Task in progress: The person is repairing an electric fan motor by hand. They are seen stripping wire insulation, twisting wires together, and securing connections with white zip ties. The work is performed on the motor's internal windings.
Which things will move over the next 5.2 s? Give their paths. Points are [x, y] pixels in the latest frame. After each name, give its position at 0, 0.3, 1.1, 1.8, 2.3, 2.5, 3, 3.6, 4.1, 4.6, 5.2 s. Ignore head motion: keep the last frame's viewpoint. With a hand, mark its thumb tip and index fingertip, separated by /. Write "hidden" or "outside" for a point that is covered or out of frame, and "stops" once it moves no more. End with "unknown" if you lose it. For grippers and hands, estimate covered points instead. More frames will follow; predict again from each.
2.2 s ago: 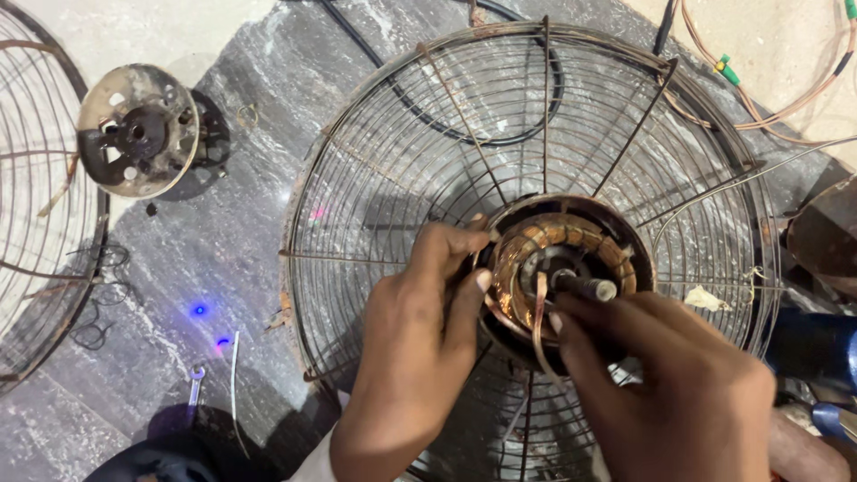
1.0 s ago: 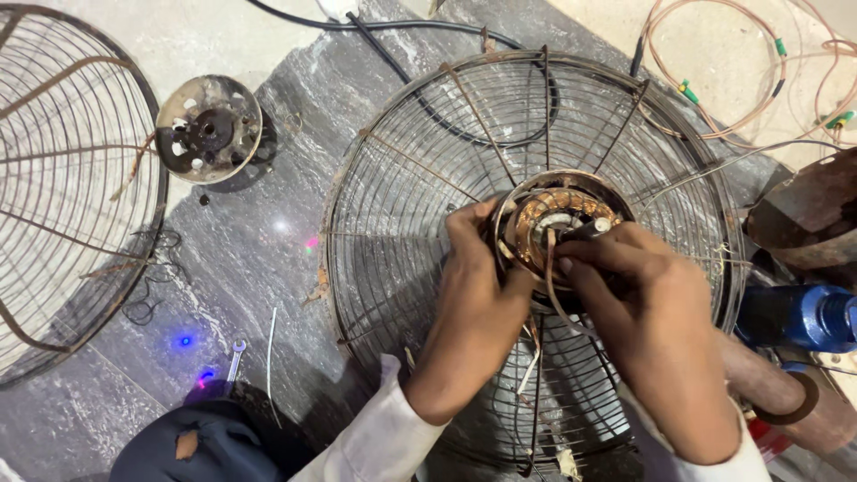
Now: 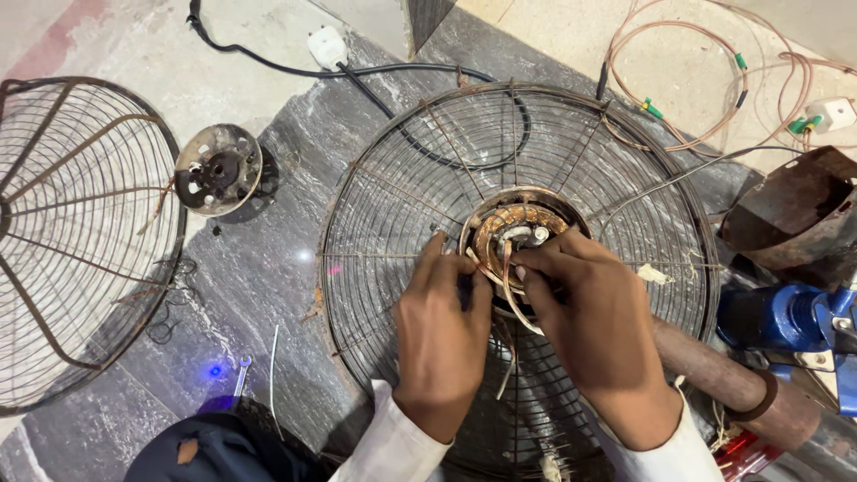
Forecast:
white and red motor lead wires: [508, 284] [503, 285] [496, 284] [502, 284] [509, 280] [513, 281] [512, 278] [500, 265] [503, 270] [496, 281] [529, 280]
left hand: [477, 275]/[468, 268] [477, 273]/[468, 260] [472, 271]/[463, 259] [474, 282]/[464, 272] [469, 286]/[457, 274] [465, 283]/[457, 271] [470, 267]/[465, 260] [464, 264]/[463, 253] [467, 272]/[464, 259] [472, 270]/[460, 255] [479, 272]/[463, 229]
right hand: [525, 277]/[519, 255] [524, 275]/[517, 256] [533, 275]/[526, 254] [534, 267]/[527, 248] [528, 269]/[521, 249] [527, 274]/[517, 248] [528, 264]/[521, 237] [501, 282]/[516, 226] [508, 289]/[519, 230] [504, 314]/[535, 277] [526, 331]/[529, 296]

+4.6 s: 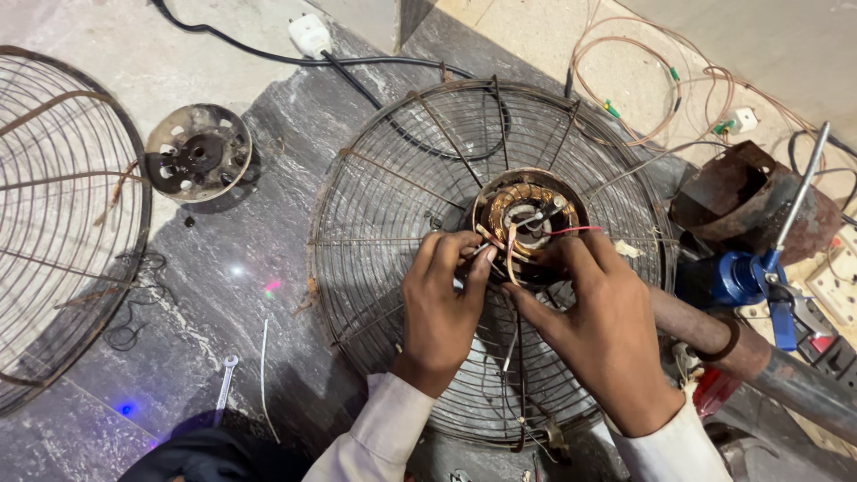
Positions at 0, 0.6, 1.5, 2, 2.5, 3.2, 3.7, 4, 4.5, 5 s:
white and red motor lead wires: [512, 261] [542, 258] [536, 253] [526, 249] [525, 243] [522, 248] [519, 242] [524, 242] [531, 240] [531, 253]
left hand: [486, 253]/[475, 240] [492, 256]/[477, 216] [502, 254]/[490, 228] [512, 253]/[495, 220] [510, 257]/[502, 224] [510, 251]/[503, 227] [510, 250]/[505, 229] [508, 254]/[516, 221] [513, 254]/[517, 227] [509, 244]/[519, 227]
right hand: [522, 291]/[548, 255] [541, 305]/[543, 272] [554, 292]/[551, 256] [558, 287]/[551, 258] [565, 285]/[547, 247] [566, 288]/[546, 256] [552, 285]/[541, 254] [554, 283]/[543, 257] [543, 274]/[544, 253] [546, 281]/[551, 257]

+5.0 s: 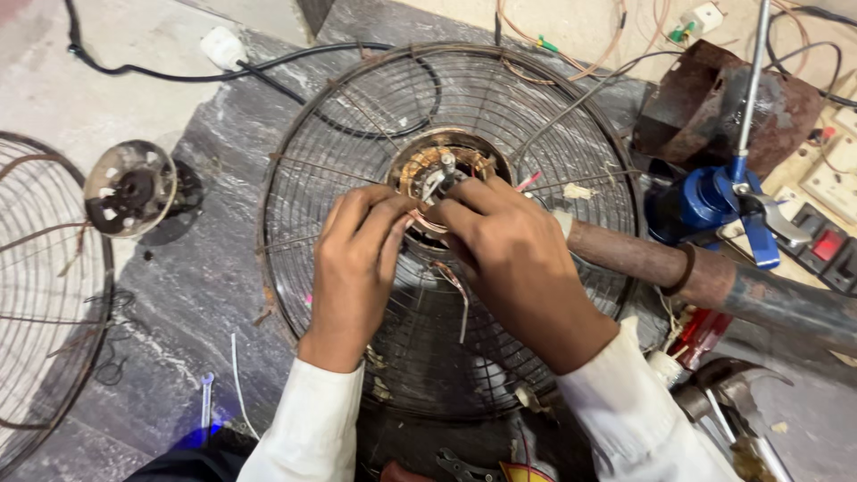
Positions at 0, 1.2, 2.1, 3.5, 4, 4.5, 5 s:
white and red motor lead wires: [428, 224] [415, 215] [412, 211] [416, 229] [417, 229] [400, 220] [410, 223]
left hand: [408, 218]/[411, 198] [394, 229]/[392, 214] [398, 222]/[395, 202] [389, 229]/[396, 212] [394, 229]/[390, 212] [393, 227]/[391, 215] [388, 224]/[388, 211]
right hand: [450, 249]/[445, 223] [445, 244]/[438, 222] [440, 240]/[432, 219] [443, 212]/[424, 175] [430, 216]/[423, 188] [418, 231]/[400, 200] [422, 221]/[412, 193]

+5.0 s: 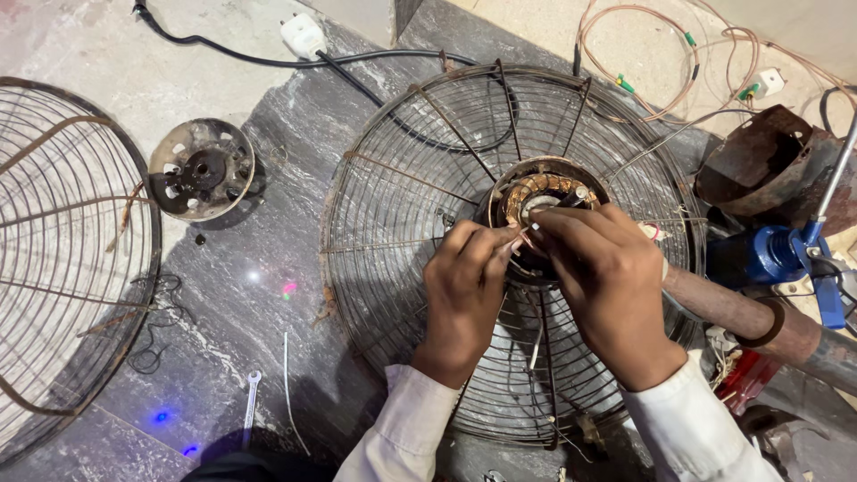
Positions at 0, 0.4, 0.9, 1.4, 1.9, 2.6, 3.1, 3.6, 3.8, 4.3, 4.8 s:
white and red motor lead wires: [530, 242] [528, 242] [523, 237] [523, 237] [645, 245] [665, 253] [595, 248] [529, 243] [527, 240] [535, 262] [540, 260]
short white zip tie: [525, 232] [523, 233] [522, 233] hidden hidden hidden hidden [534, 249] [534, 248] stops
left hand: [506, 240]/[511, 228] [505, 241]/[515, 229] [507, 240]/[512, 225] [509, 244]/[509, 230] [507, 246]/[513, 231] [517, 248]/[521, 234] [521, 251]/[521, 239] [516, 250]/[502, 225] [518, 255]/[509, 231] [516, 260]/[505, 240] [523, 258]/[515, 229]
right hand: [541, 242]/[538, 214] [538, 243]/[537, 218] [535, 253]/[533, 227] [535, 246]/[538, 229] [534, 243]/[547, 237] [542, 246]/[548, 232] [545, 241]/[558, 241] stops

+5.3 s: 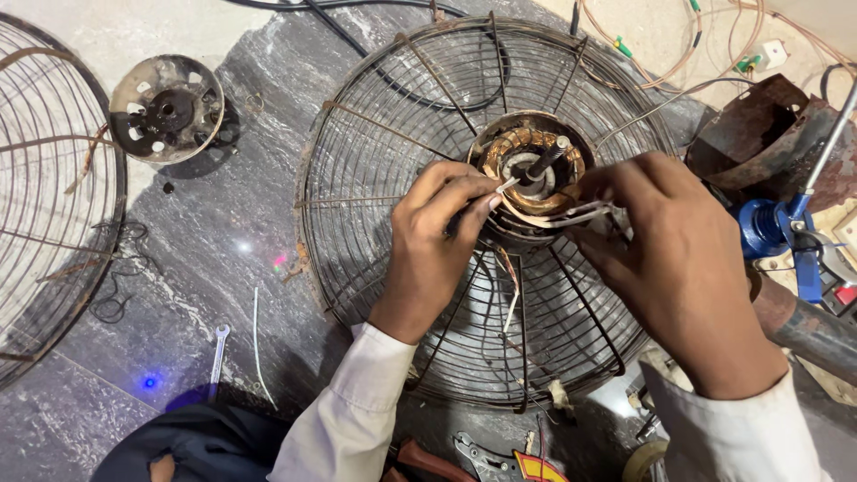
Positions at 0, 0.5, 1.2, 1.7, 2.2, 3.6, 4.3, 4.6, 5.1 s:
white and red motor lead wires: [542, 221] [542, 223] [548, 213] [548, 210] [504, 191] [493, 178] [520, 203] [550, 215] [621, 187]
right hand: [574, 240]/[588, 185] [588, 231]/[590, 209] [615, 205]/[602, 189] [673, 202]/[640, 163] [516, 212]/[505, 167] [511, 192]/[515, 183] [508, 202]/[518, 176] [511, 184]/[511, 173] [526, 179]/[517, 180]

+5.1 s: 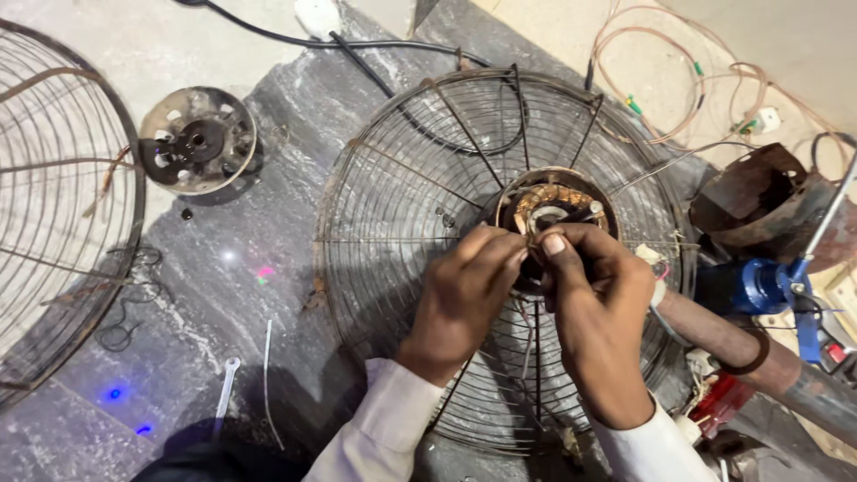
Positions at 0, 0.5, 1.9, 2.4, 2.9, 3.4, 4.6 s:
white and red motor lead wires: [645, 257] [626, 268] [612, 276] [617, 274] [627, 273] [633, 271] [585, 268]
left hand: [522, 258]/[521, 238] [521, 245]/[516, 233] [516, 255]/[511, 246] [523, 249]/[503, 254] [525, 252]/[498, 251] [512, 246]/[489, 243] [538, 303]/[520, 302]
right hand: [552, 240]/[543, 239] [540, 244]/[539, 237] [541, 248]/[525, 246] [555, 245]/[530, 245] [541, 233]/[526, 238] [542, 233]/[523, 239] [546, 352]/[561, 292]

